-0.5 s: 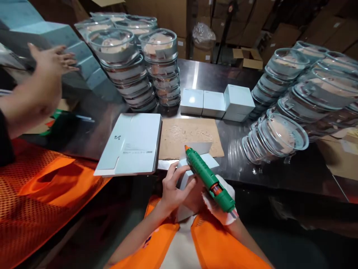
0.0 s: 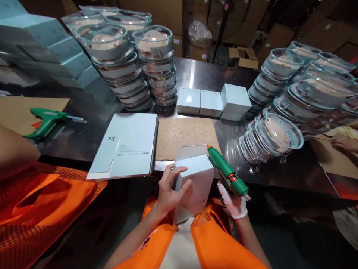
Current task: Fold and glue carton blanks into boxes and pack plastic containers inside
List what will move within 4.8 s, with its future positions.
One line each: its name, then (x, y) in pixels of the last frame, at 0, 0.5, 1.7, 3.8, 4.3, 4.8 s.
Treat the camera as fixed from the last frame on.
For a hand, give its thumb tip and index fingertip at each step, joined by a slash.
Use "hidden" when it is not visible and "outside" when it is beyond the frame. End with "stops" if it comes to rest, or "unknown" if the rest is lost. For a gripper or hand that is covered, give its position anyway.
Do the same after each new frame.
green hot glue gun: (227, 172) (224, 155) (228, 153) stops
pale blue carton: (193, 183) (190, 189) (189, 170) (208, 175) (208, 163) (199, 165)
clear round plastic container: (281, 134) (281, 134) (281, 134) hidden (277, 145) (201, 168)
left hand: (187, 179)/(185, 171) (178, 180)/(175, 171) (157, 175)/(151, 170) (193, 191)/(179, 161) (211, 191)/(194, 154) (184, 190)/(182, 171)
right hand: (217, 183)/(220, 182) (227, 156)/(227, 164) (216, 191)/(217, 198) unknown

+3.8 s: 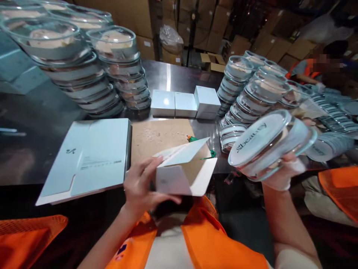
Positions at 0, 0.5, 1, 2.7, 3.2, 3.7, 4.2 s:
green hot glue gun: (205, 149) (205, 149) (205, 149) (182, 181) (187, 170) (191, 158) (196, 147)
pale blue carton: (183, 170) (180, 161) (174, 164) (168, 178) (166, 180) (159, 189) (169, 186)
clear round plastic container: hidden (226, 132) (176, 166) hidden hidden hidden hidden
left hand: (170, 189)/(152, 162) (186, 184)/(168, 153) (161, 190)/(159, 173) (167, 177)/(163, 172) (161, 179)/(157, 174) (150, 182)/(146, 177) (155, 179)/(148, 168)

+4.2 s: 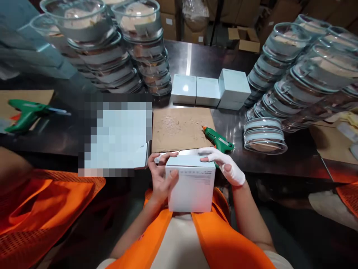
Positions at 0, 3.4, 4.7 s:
pale blue carton: (190, 182) (212, 81) (212, 81)
pale blue carton: (119, 137) (190, 174) (189, 177)
right hand: (217, 165)/(200, 158) (206, 167)/(210, 162) unknown

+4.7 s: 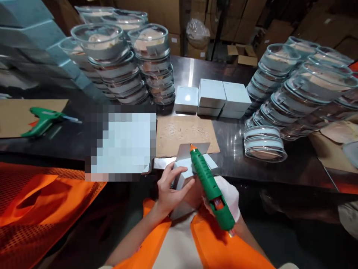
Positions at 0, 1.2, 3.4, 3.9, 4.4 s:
pale blue carton: (190, 183) (193, 186) (173, 162) (195, 173) (191, 165)
clear round plastic container: (265, 149) (265, 149) (262, 158) (234, 161) (191, 166)
left hand: (189, 178)/(185, 172) (182, 184)/(177, 175) (175, 178)/(164, 169) (180, 202)/(180, 155) (166, 185)/(172, 167)

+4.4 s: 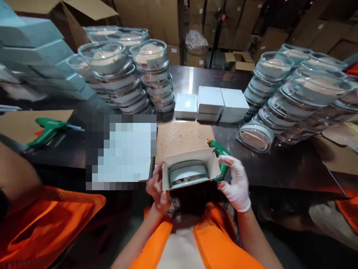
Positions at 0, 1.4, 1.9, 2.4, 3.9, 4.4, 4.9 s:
green hot glue gun: (220, 153) (237, 159) (202, 184) (224, 172) (217, 155) stops
pale blue carton: (190, 172) (187, 180) (190, 181) (190, 182) (189, 191) (179, 177) (182, 93)
left hand: (166, 192)/(171, 174) (180, 174)/(175, 169) (188, 177)/(185, 173) (187, 179)/(182, 174) (180, 179)/(180, 178) (161, 155)/(160, 157) (133, 169)/(128, 159)
right hand: (218, 186)/(218, 159) (219, 174)/(216, 167) (200, 188)/(203, 192) (215, 184)/(218, 186) (203, 182)/(201, 171) (196, 199)/(199, 183) (189, 107)/(187, 93)

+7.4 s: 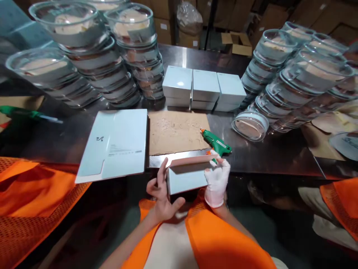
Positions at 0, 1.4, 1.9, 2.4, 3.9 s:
green hot glue gun: (216, 143) hidden (221, 165) hidden (217, 143)
pale blue carton: (189, 176) (189, 176) (188, 178) (184, 181) (198, 162)
left hand: (179, 193)/(170, 177) (188, 173)/(184, 166) (183, 174)/(179, 167) (175, 175)/(170, 167) (179, 172)/(166, 160)

